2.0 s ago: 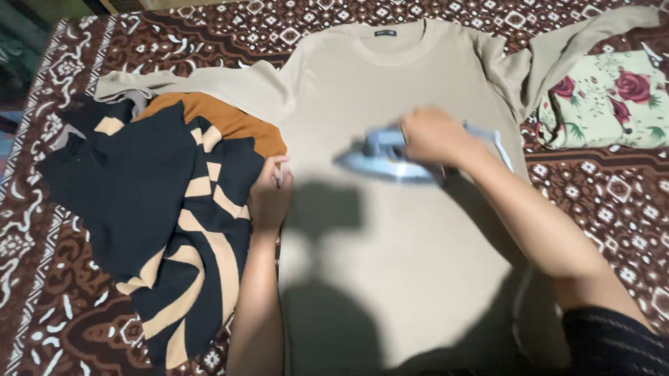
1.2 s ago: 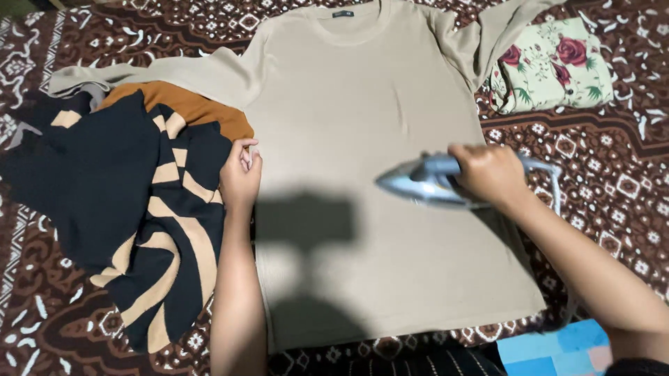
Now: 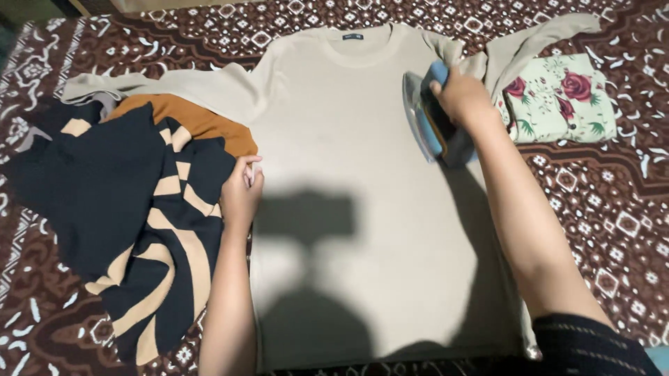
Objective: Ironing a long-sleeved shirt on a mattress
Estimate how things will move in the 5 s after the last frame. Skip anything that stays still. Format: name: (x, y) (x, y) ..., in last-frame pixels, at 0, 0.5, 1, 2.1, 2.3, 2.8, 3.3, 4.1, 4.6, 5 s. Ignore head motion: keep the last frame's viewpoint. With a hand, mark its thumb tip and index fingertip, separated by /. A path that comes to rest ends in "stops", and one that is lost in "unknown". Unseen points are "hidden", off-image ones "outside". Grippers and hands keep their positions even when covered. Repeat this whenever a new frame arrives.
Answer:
blue clothes iron: (433, 117) (435, 240) (414, 89) (450, 150) (454, 128) (494, 299) (461, 248) (388, 210) (348, 201) (327, 177)
left hand: (257, 171)/(259, 162) (260, 169)/(260, 160) (260, 170)/(260, 161) (265, 338)/(285, 324) (251, 352)/(265, 345) (328, 253)/(324, 217) (382, 278)/(380, 236) (260, 209)/(258, 192) (256, 208)/(240, 179) (249, 207)/(241, 181)
right hand: (432, 83)/(451, 78) (459, 233)/(443, 211) (437, 62)/(436, 57) (473, 131)/(466, 126) (480, 111)/(471, 98) (536, 307)/(507, 291) (494, 249)/(488, 236) (403, 204)/(394, 196) (352, 188)/(346, 182) (336, 166)/(336, 160)

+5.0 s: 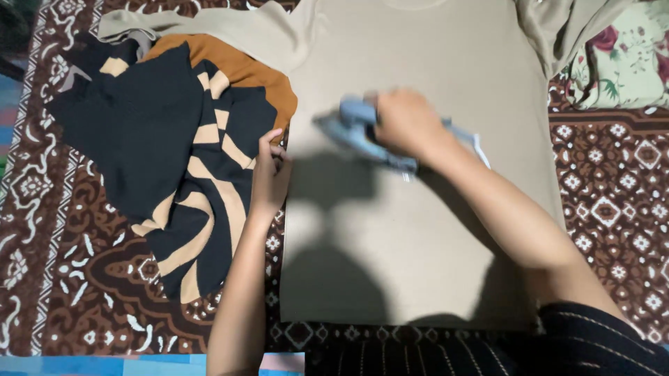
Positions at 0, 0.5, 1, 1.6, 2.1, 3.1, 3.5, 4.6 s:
blue clothes iron: (368, 136) (372, 221) (357, 292) (439, 195) (492, 267) (530, 318) (535, 183) (528, 286)
left hand: (286, 161)/(279, 134) (285, 162)/(281, 137) (284, 164)/(278, 141) (285, 168)/(278, 147) (307, 167)/(279, 136) stops
right hand: (379, 124)/(379, 117) (377, 221)/(375, 212) (364, 304)/(352, 305) (461, 191)/(447, 176) (531, 259)/(518, 264) (585, 334)/(553, 325) (581, 174)/(576, 161) (559, 294)/(557, 284)

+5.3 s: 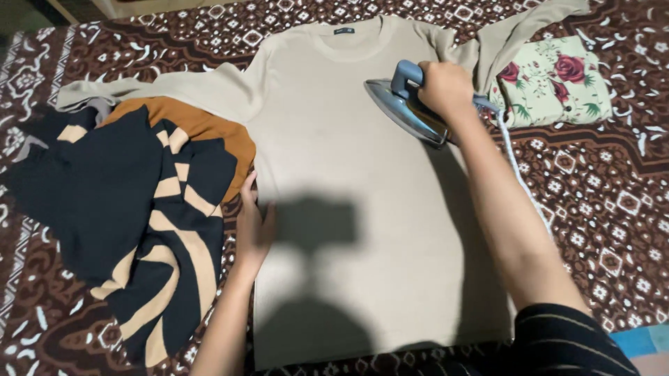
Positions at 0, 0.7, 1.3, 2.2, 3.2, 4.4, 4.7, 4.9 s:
blue clothes iron: (412, 107) (387, 257) (387, 84) (432, 153) (413, 87) (358, 222) (346, 167) (344, 96)
left hand: (274, 202)/(255, 170) (271, 199)/(255, 170) (274, 196)/(260, 168) (258, 193)/(257, 178) (256, 191)/(257, 180) (251, 193)/(255, 194) stops
right hand: (423, 89)/(421, 76) (409, 242)/(389, 240) (403, 65)/(396, 59) (452, 139)/(452, 131) (429, 68)/(426, 62) (359, 227)/(364, 207) (336, 166)/(345, 149) (328, 82)/(352, 73)

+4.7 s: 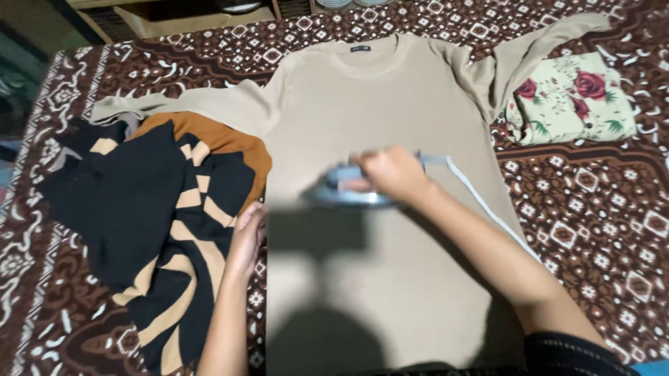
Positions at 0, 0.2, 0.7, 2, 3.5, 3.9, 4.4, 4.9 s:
blue clothes iron: (358, 186) (357, 117) (376, 254) (361, 282) (392, 135) (346, 193) (344, 107) (409, 277)
left hand: (265, 210)/(269, 211) (263, 208)/(265, 210) (259, 210)/(262, 213) (272, 214)/(267, 216) (272, 216)/(279, 195) (269, 217)/(273, 191) (266, 217)/(271, 190) (270, 222)/(274, 194)
right hand: (348, 185)/(357, 169) (342, 104)/(365, 96) (363, 263)/(368, 245) (370, 271)/(372, 273) (395, 116)/(402, 110) (354, 177)/(354, 165) (351, 83)/(358, 83) (429, 281)/(433, 271)

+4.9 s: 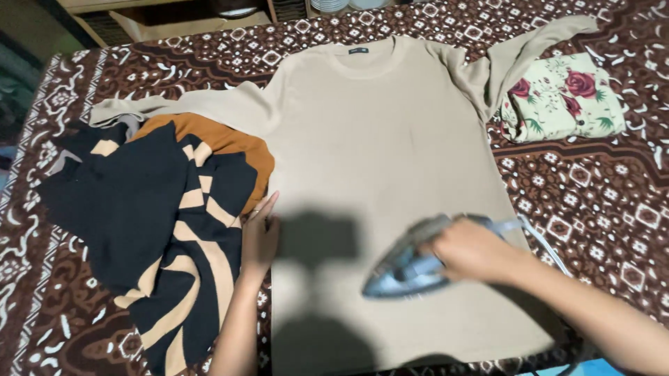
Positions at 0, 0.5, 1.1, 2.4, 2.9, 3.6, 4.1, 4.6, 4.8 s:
blue clothes iron: (416, 264) (429, 187) (395, 95) (412, 171) (481, 309) (435, 127) (452, 147) (476, 177) (451, 117)
left hand: (276, 218)/(279, 189) (358, 250)/(346, 209) (356, 249)/(347, 207) (283, 219)/(295, 199) (266, 215)/(284, 204) (332, 231)/(318, 202) stops
right hand: (436, 267)/(439, 257) (443, 179)/(439, 160) (404, 73)/(411, 66) (419, 163)/(427, 153) (513, 316)/(492, 293) (452, 100)/(454, 99) (450, 125)/(477, 120) (484, 154)/(498, 124) (470, 93)/(479, 77)

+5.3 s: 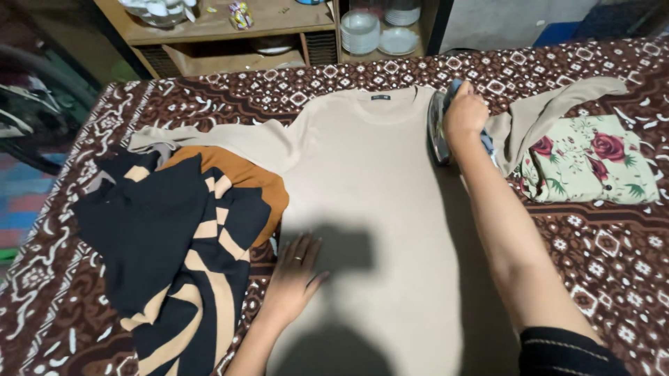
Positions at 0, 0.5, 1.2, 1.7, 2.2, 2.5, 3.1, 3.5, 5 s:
blue clothes iron: (445, 123) (505, 250) (492, 190) (523, 287) (544, 371) (490, 235) (439, 128) (459, 241) (410, 146)
left hand: (328, 274)/(320, 240) (327, 277)/(321, 244) (305, 256)/(288, 228) (294, 253)/(276, 229) (300, 253)/(286, 228) (302, 253)/(287, 226) (301, 249)/(286, 223) (299, 256)/(285, 227) (304, 247)/(289, 221)
right hand: (465, 102)/(473, 93) (518, 224)/(540, 220) (517, 171)/(525, 161) (535, 267)/(562, 260) (555, 357)/(586, 356) (498, 212)/(521, 208) (461, 106)/(463, 96) (486, 226)/(484, 203) (423, 130)/(420, 127)

